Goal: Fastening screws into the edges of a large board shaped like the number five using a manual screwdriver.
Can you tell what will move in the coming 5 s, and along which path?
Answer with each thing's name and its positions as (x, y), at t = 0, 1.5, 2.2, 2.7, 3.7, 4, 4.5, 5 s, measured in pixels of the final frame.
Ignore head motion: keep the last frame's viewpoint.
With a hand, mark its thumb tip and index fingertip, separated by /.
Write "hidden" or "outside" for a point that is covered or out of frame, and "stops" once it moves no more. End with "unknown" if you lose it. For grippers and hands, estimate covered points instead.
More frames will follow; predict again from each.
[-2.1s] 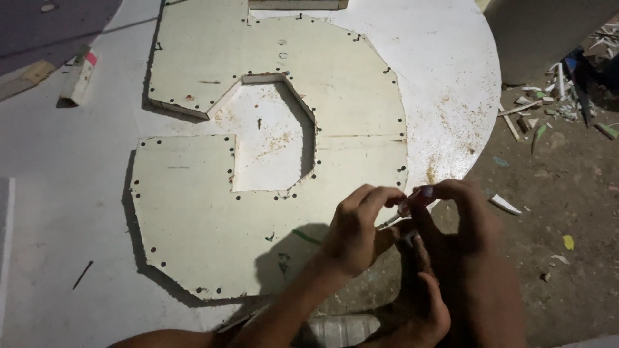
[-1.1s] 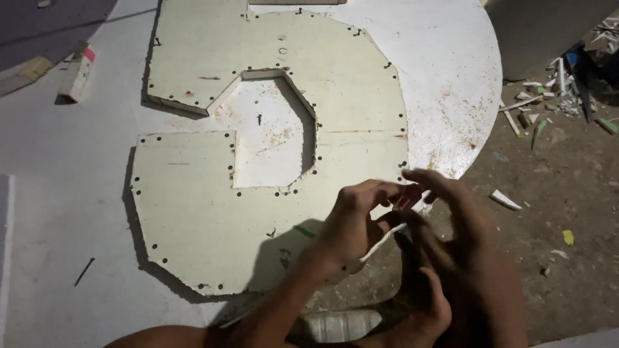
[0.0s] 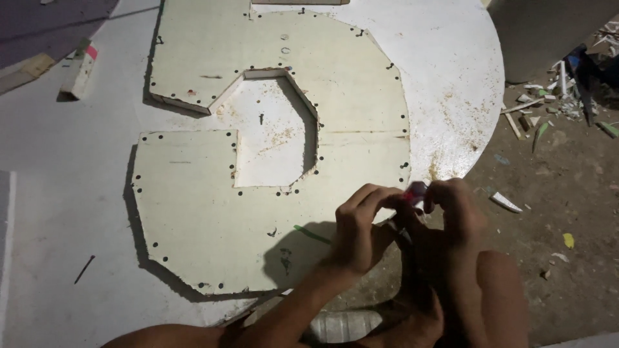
red-handled screwdriver: (412, 195) (418, 195) (411, 204) (413, 202) (431, 218) (430, 202) (420, 205) (415, 200)
left hand: (411, 210)/(407, 196) (403, 219)/(410, 202) (397, 227)/(404, 214) (406, 225)/(413, 204) (396, 228)/(418, 216) (417, 225)/(426, 201) (410, 223)/(420, 205) (407, 225)/(420, 211)
right hand: (402, 196)/(423, 196) (424, 233)/(414, 179) (413, 227)/(409, 180) (404, 220)/(424, 189) (436, 235)/(418, 186) (428, 211)/(428, 195) (437, 211)/(414, 181) (404, 211)/(420, 195)

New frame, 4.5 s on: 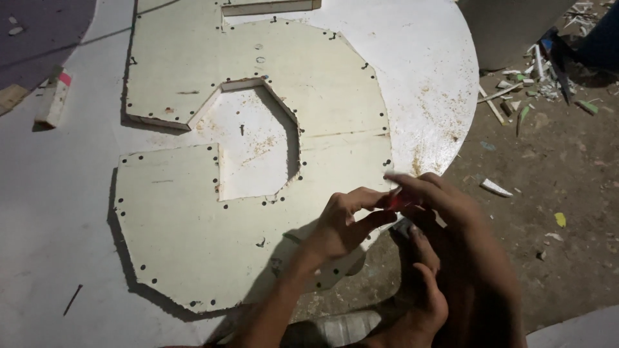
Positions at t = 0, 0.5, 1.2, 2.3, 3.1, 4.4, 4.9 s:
red-handled screwdriver: (398, 201) (392, 197) (404, 193) (395, 201) (412, 199) (400, 188) (396, 198)
left hand: (391, 220)/(398, 201) (388, 222)/(398, 207) (398, 216)/(397, 207) (378, 208)/(392, 204) (400, 219)/(390, 205) (386, 216)/(385, 196) (381, 218)/(389, 202)
right hand: (411, 206)/(388, 178) (382, 208)/(395, 192) (396, 201)/(403, 187) (384, 217)/(393, 181) (389, 197)/(413, 194) (385, 195)/(406, 183) (397, 214)/(388, 181)

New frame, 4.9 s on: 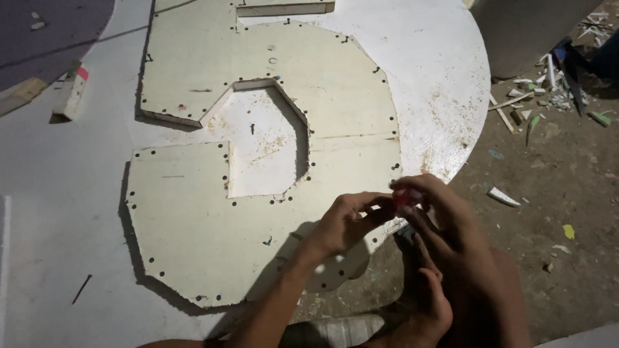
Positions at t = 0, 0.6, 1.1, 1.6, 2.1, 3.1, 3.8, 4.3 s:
red-handled screwdriver: (404, 200) (411, 194) (407, 196) (387, 193) (397, 197) (412, 208) (394, 198) (406, 197)
left hand: (389, 220)/(397, 204) (399, 213)/(407, 206) (393, 206)/(416, 204) (406, 202)/(401, 193) (420, 219)/(417, 207) (432, 198)/(416, 216) (402, 169)/(386, 206) (397, 157)/(400, 208)
right hand: (405, 216)/(397, 183) (386, 191)/(410, 194) (406, 230)/(401, 183) (397, 213)/(383, 178) (405, 214)/(396, 186) (433, 213)/(418, 186) (410, 208)/(409, 204) (405, 209)/(403, 201)

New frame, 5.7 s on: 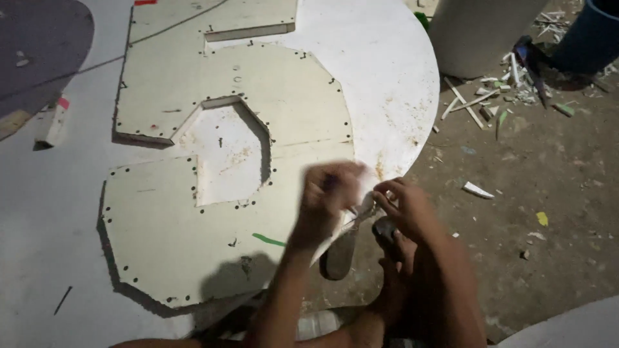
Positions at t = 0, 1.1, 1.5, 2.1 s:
red-handled screwdriver: (337, 184) (353, 184) (361, 184) (399, 161)
left hand: (342, 178)/(355, 205) (358, 163)/(350, 190) (370, 166)/(354, 188) (224, 220)/(196, 219)
right hand: (376, 199)/(378, 194) (374, 197)/(375, 190) (373, 202)/(375, 180) (382, 167)/(384, 167)

